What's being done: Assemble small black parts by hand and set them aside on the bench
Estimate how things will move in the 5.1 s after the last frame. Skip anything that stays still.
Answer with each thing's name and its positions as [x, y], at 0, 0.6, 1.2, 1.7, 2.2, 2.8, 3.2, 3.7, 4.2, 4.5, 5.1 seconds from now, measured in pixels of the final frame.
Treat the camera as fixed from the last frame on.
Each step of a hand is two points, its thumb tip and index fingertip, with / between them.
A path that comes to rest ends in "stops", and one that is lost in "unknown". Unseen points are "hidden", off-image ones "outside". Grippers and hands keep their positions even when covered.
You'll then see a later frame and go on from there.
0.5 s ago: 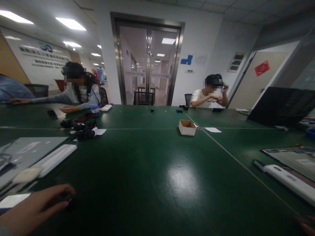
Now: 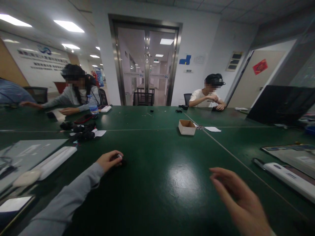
small black part with metal ring: [120, 157] [146, 140] [148, 142] stops
left hand: [123, 159]/[123, 156] [145, 136]/[143, 137] [148, 141]/[146, 140] [147, 139]/[146, 143] [147, 139]/[145, 145] [146, 138]/[146, 148] [146, 138]/[147, 145] [149, 143]/[147, 141] [148, 142]/[147, 141] [148, 141]/[147, 141] [148, 144]/[147, 141]
right hand: [218, 184]/[214, 172] [147, 138]/[149, 138] [149, 139]/[150, 141] stops

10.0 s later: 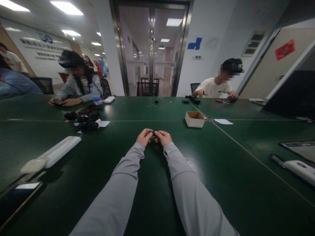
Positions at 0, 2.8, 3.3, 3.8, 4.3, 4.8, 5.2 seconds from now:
small black part with metal ring: [154, 134] [249, 180] [176, 145] [154, 137] [155, 135] stops
right hand: [153, 131]/[154, 134] [252, 188]/[247, 179] [173, 147]/[175, 144] [151, 140]/[153, 138] [153, 141]/[153, 137] [152, 130]/[154, 132] [154, 131]/[155, 133]

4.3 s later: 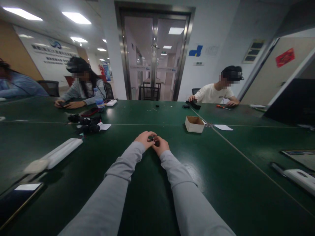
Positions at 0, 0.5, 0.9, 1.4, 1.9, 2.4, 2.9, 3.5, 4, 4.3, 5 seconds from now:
left hand: [153, 143]/[156, 136] [151, 134]/[149, 132] [152, 136]/[151, 134] [152, 136]/[150, 135] [152, 135]/[150, 137] [151, 134]/[149, 139] [151, 134]/[149, 140] stops
right hand: [152, 145]/[152, 141] [152, 135]/[153, 136] [154, 136]/[154, 137] stops

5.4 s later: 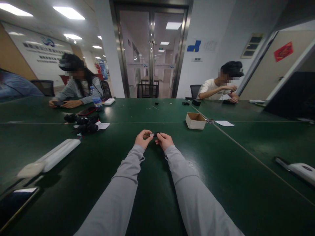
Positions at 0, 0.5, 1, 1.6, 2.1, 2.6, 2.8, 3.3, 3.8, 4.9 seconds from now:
left hand: [153, 136]/[151, 134] [153, 136]/[152, 133] [151, 132]/[151, 139] [150, 133]/[151, 131] [150, 133]/[153, 134] [151, 133]/[152, 133] [151, 133]/[152, 134] [151, 132]/[150, 138] [147, 132]/[150, 140] [150, 135]/[151, 133]

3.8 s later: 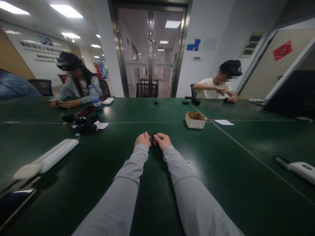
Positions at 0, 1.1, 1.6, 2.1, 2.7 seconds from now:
left hand: [147, 132]/[150, 139] [149, 134]/[151, 133] stops

